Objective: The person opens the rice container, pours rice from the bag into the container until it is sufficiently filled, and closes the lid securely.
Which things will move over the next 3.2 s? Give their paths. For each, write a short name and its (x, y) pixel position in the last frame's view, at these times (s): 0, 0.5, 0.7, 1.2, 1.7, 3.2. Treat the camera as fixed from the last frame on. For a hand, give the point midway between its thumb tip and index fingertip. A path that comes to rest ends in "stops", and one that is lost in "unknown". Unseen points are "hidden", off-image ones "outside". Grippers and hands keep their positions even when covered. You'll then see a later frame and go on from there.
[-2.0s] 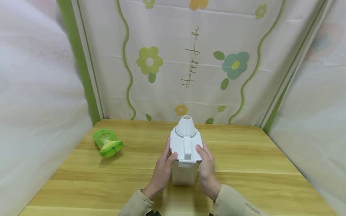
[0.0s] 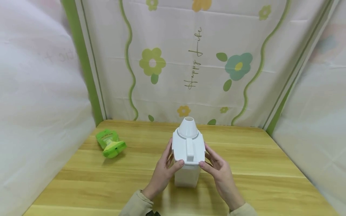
translucent rice container with white spouted lid: (188, 154) (188, 155) (188, 154) (188, 154) (188, 152) (188, 143)
left hand: (177, 150) (176, 150) (176, 149) (176, 149) (176, 149) (177, 137)
right hand: (203, 155) (203, 155) (203, 155) (203, 154) (203, 154) (202, 142)

